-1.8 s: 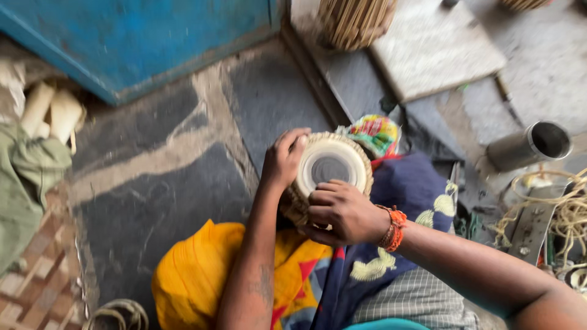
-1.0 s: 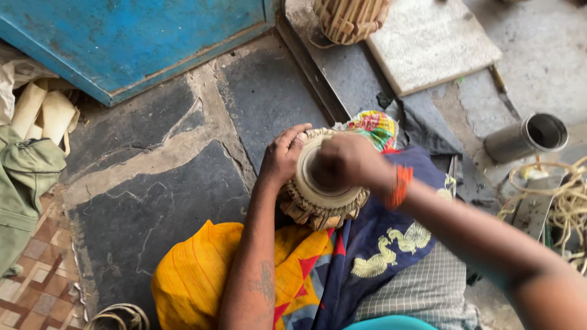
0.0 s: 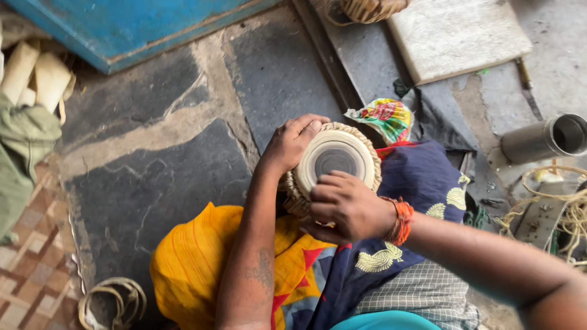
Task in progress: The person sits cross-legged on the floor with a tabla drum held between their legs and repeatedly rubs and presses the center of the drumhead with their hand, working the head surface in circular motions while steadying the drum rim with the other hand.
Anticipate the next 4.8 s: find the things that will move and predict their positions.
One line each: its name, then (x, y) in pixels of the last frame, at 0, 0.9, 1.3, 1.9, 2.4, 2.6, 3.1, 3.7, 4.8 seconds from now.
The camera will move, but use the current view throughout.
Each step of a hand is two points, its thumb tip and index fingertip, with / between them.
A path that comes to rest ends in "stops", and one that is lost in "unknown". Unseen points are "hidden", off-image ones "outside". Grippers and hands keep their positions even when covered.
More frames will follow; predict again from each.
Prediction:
small tabla drum with braided rim: (335, 167) (337, 166) (335, 167) (330, 173) (332, 174) (335, 168) (332, 170) (328, 178) (332, 173)
left hand: (318, 121)/(324, 120) (320, 118)/(325, 116) (319, 118)/(324, 117) (315, 120)/(320, 119) (317, 120)/(320, 116) (319, 116)/(325, 115) (315, 121)/(309, 106) (318, 124)/(321, 124) (321, 121)/(323, 123)
right hand: (317, 206)/(328, 196) (324, 208)/(340, 199) (318, 207)/(331, 196) (317, 172)/(319, 161) (316, 156)/(329, 149) (320, 200)/(324, 190) (312, 201)/(320, 191) (317, 183)/(327, 170) (322, 204)/(333, 191)

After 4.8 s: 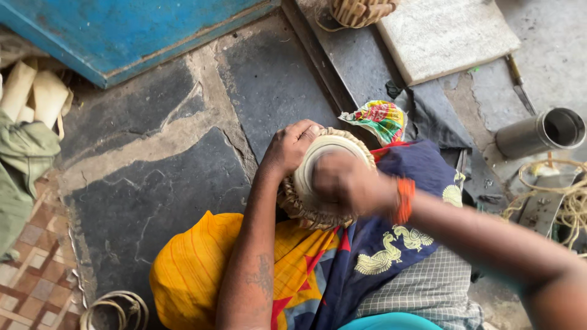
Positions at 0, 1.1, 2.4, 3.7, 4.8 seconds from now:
right hand: (317, 208)/(328, 194) (321, 196)/(334, 187) (319, 216)/(308, 210) (309, 221)/(312, 212) (317, 170)/(323, 158)

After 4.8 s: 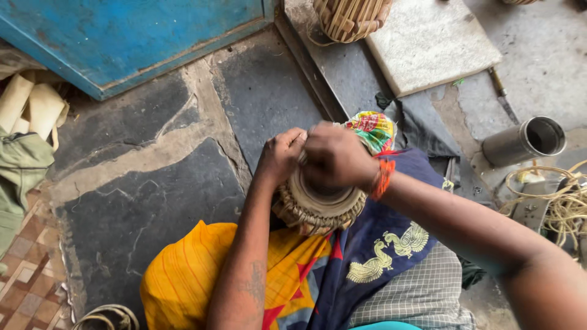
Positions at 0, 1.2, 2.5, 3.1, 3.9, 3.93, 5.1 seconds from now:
left hand: (304, 133)/(306, 133) (305, 137)/(309, 137) (308, 140)/(309, 139) (288, 137)/(279, 141) (304, 140)/(308, 137) stops
right hand: (307, 180)/(313, 168) (312, 188)/(325, 180) (307, 234)/(315, 228) (299, 181)/(309, 172) (312, 191)/(320, 182) (313, 187)/(321, 177) (310, 226)/(329, 217)

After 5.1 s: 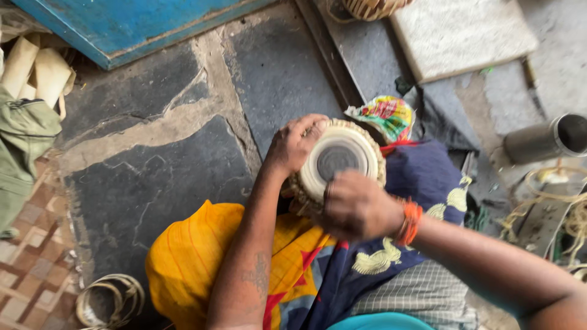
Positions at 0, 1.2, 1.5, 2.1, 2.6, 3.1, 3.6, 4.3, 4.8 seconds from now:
right hand: (320, 212)/(341, 205) (319, 187)/(327, 177) (321, 168)/(329, 157) (326, 184)/(333, 173) (325, 197)/(338, 189) (324, 204)/(336, 200) (318, 210)/(330, 201) (318, 176)/(327, 164) (313, 186)/(328, 173)

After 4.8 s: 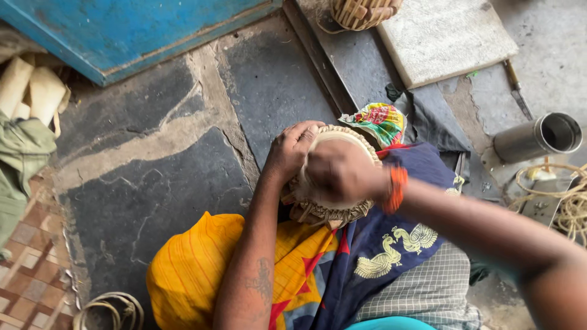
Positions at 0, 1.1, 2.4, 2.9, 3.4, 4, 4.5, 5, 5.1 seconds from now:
left hand: (311, 126)/(318, 123) (312, 127)/(319, 125) (314, 129)/(320, 126) (312, 130)/(318, 127) (310, 129)/(317, 126) (303, 121)/(319, 121) (299, 117)/(321, 126) stops
right hand: (310, 193)/(324, 180) (314, 213)/(322, 200) (313, 230)/(327, 208) (314, 220)/(323, 201) (304, 203)/(314, 184) (297, 187)/(300, 170) (295, 203)/(302, 188) (302, 213)/(304, 198) (301, 205)/(297, 191)

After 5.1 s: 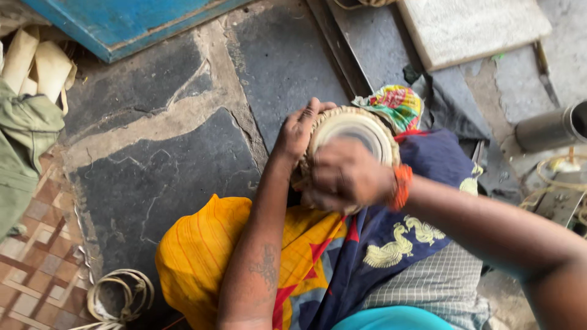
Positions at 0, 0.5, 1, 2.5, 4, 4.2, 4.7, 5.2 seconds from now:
left hand: (311, 100)/(333, 109) (314, 100)/(332, 108) (322, 109)/(331, 108) stops
right hand: (312, 189)/(309, 175) (314, 181)/(321, 167) (315, 162)/(326, 154) (335, 159)/(353, 150) (334, 193)/(357, 184) (330, 162)/(347, 153) (334, 158)/(351, 148) (329, 151)/(346, 142)

